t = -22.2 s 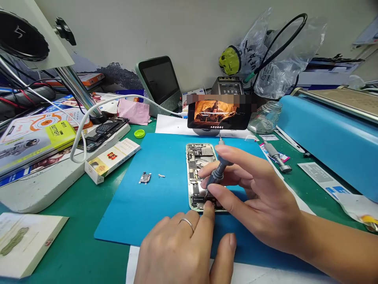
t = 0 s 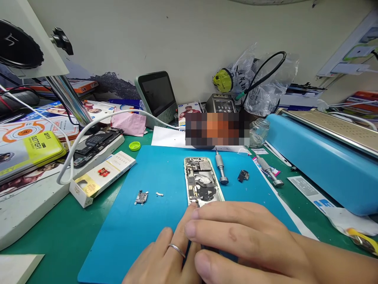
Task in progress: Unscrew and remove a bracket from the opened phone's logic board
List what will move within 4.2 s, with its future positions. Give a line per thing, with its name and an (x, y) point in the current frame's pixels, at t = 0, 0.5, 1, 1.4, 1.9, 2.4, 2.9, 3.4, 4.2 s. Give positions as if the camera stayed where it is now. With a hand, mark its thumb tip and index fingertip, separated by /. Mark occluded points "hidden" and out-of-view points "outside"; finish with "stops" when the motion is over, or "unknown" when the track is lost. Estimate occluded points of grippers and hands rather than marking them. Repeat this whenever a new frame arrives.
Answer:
dark gray precision screwdriver: hidden (244, 213) (231, 173) (231, 174) (228, 173) (228, 172) stops
right hand: outside/(191, 257) (257, 190)/(229, 187) (237, 166)/(223, 169) (235, 166)/(220, 169) (232, 165)/(217, 167) (230, 165)/(218, 166) (228, 167)/(218, 165) (270, 140)/(259, 141) unknown

